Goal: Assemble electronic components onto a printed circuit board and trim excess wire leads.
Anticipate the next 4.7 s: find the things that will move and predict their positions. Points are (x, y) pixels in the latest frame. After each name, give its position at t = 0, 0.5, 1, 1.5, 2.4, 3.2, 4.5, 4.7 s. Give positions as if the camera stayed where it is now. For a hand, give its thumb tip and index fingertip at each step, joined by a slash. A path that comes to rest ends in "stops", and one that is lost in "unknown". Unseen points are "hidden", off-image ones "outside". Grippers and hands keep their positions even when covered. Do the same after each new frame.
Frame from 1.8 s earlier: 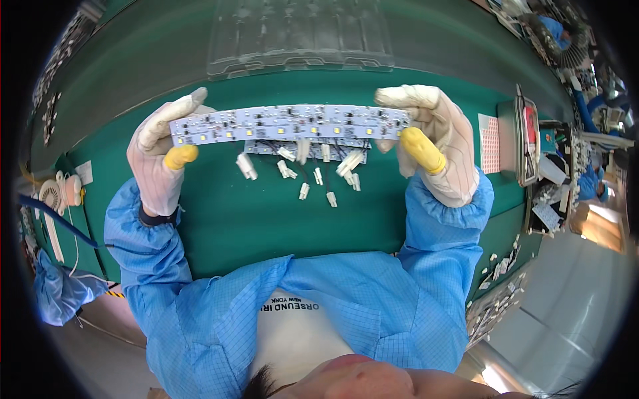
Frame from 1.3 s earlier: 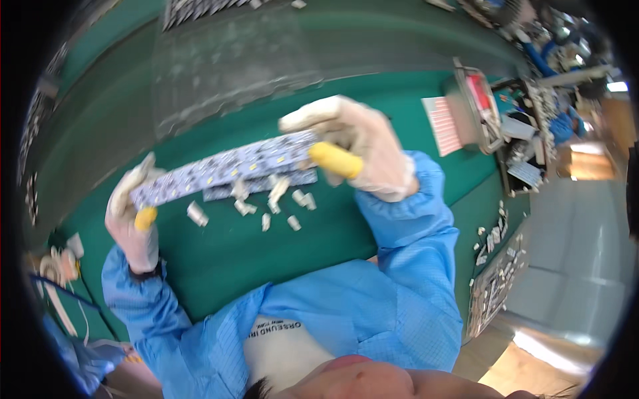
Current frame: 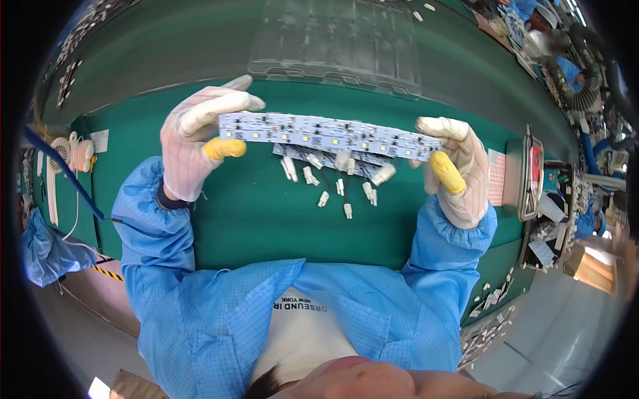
white LED circuit board with wire connectors: (332, 134) (349, 125) (317, 136) (318, 122) (324, 124) (321, 119) (213, 127) (213, 127)
white LED circuit board with wire connectors: hidden hidden hidden (340, 142) (340, 142) (340, 142) (335, 139) (329, 128)
left hand: (243, 162)/(252, 99) (249, 133)/(253, 87) (263, 174)/(260, 112) (251, 134)/(250, 92) (252, 128)/(250, 89) (240, 129)/(253, 104) (174, 112)/(172, 100) (211, 119)/(217, 89)
right hand: (434, 154)/(423, 121) (438, 159)/(420, 117) (435, 137)/(417, 112) (421, 143)/(415, 116) (424, 149)/(416, 118) (430, 123)/(407, 116) (375, 144)/(371, 136) (378, 144)/(375, 131)

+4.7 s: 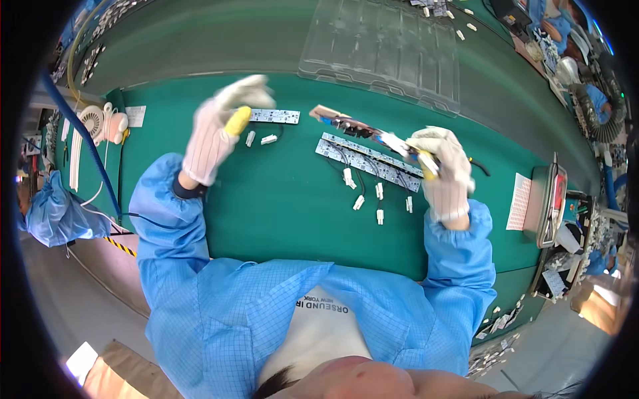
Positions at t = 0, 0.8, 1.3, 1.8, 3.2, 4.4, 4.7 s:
white LED circuit board with wire connectors: (371, 133) (381, 145) (379, 146) (388, 150) (375, 140) (371, 141) (373, 131)
left hand: (255, 108)/(263, 81) (313, 165)/(322, 115) (304, 172)/(313, 121) (282, 168)/(301, 105) (299, 155)/(304, 106) (301, 172)/(306, 114) (299, 122)/(303, 84)
right hand: (415, 154)/(414, 141) (462, 155)/(449, 136) (482, 166)/(463, 138) (468, 172)/(455, 147) (467, 160)/(453, 137) (462, 151)/(453, 130) (460, 171)/(451, 140)

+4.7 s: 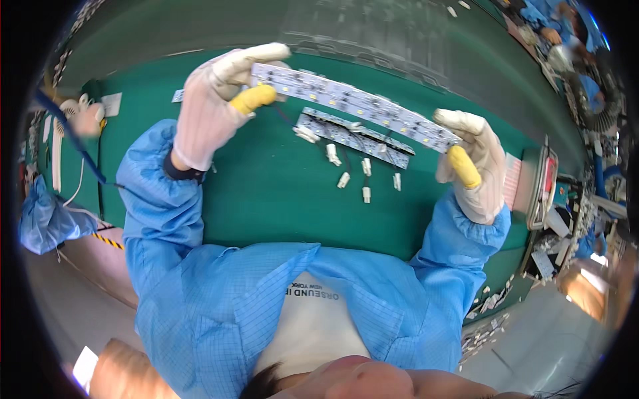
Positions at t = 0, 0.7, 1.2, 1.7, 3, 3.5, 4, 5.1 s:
white LED circuit board with wire connectors: (359, 102) (355, 104) (368, 104) (357, 118) (221, 76) stops
white LED circuit board with wire connectors: (359, 130) (359, 130) (359, 130) (359, 130) (359, 130) (364, 99) (354, 126) (379, 124)
left hand: (278, 94)/(283, 54) (279, 116)/(283, 66) (292, 115)/(296, 95) (269, 79)/(281, 70) (167, 80)/(176, 65) (237, 103)/(288, 68) (268, 99)/(303, 94) (289, 155)/(299, 87)
right hand: (453, 147)/(442, 114) (449, 122)/(436, 104) (459, 112)/(438, 117) (453, 154)/(430, 145) (383, 142)/(381, 123) (399, 131)/(406, 121) (423, 145)/(412, 110) (472, 138)/(456, 116)

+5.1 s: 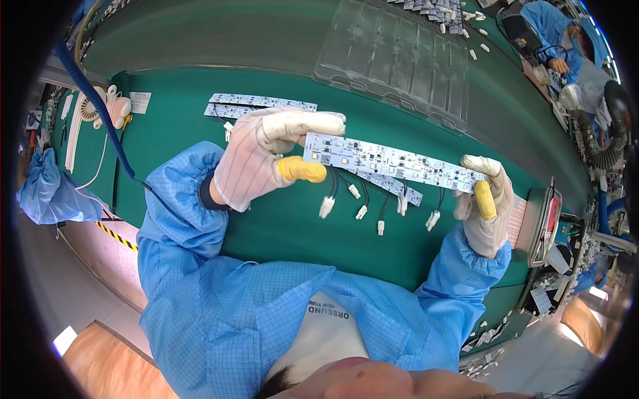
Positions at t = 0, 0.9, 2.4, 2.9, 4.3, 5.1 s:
white LED circuit board with wire connectors: (401, 164) (408, 160) (394, 147) (391, 146) (397, 145) (396, 145)
left hand: (324, 185)/(338, 125) (312, 133)/(323, 88) (318, 139)/(326, 92) (300, 141)/(317, 96) (305, 117)/(313, 78) (306, 104)/(315, 99)
right hand: (481, 182)/(469, 160) (488, 208)/(468, 166) (470, 179)/(463, 156) (474, 177)/(459, 154) (474, 185)/(458, 154) (474, 183)/(451, 177)

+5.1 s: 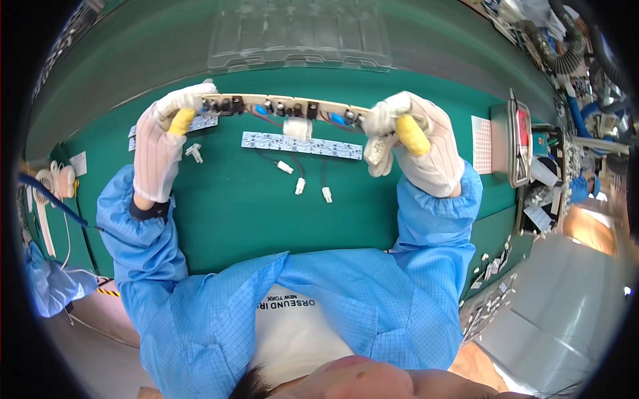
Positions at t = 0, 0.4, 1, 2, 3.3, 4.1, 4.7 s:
white LED circuit board with wire connectors: (285, 107) (296, 107) (203, 97) (218, 97) stops
white LED circuit board with wire connectors: (302, 146) (302, 146) (302, 146) (309, 121) (306, 123) (296, 128) (297, 127)
left hand: (196, 104)/(208, 94) (192, 115)/(212, 100) (141, 100)/(153, 93) (238, 167)/(237, 111) (215, 182)/(221, 110) (207, 180)/(207, 104) (198, 174)/(205, 98)
right hand: (400, 116)/(376, 119) (415, 99)/(382, 111) (353, 157)/(338, 110) (396, 98)/(390, 86) (417, 118)/(397, 99) (406, 129)/(396, 96) (407, 130)/(396, 99)

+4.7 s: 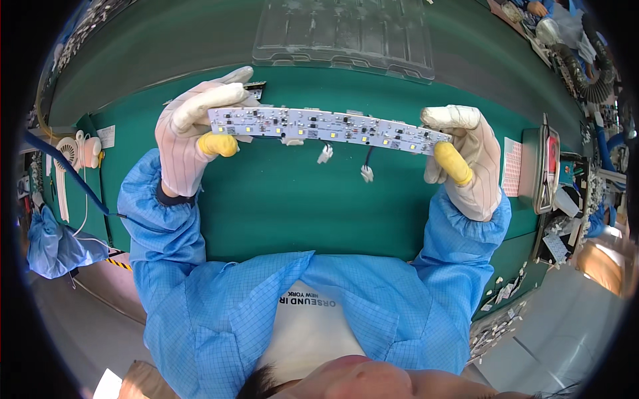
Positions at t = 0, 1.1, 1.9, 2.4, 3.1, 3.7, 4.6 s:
white LED circuit board with wire connectors: (332, 127) (330, 120) (338, 114) (341, 117) (325, 117) (336, 107) (331, 105)
left hand: (228, 161)/(242, 88) (228, 146)/(242, 83) (250, 117)/(251, 82) (259, 153)/(253, 105) (241, 98)/(247, 70) (250, 134)/(261, 91) (221, 90)/(250, 80)
right hand: (440, 142)/(430, 110) (455, 148)/(429, 106) (438, 146)/(424, 111) (444, 118)/(421, 99) (445, 161)/(413, 113) (427, 103)/(409, 88) (448, 110)/(415, 125)

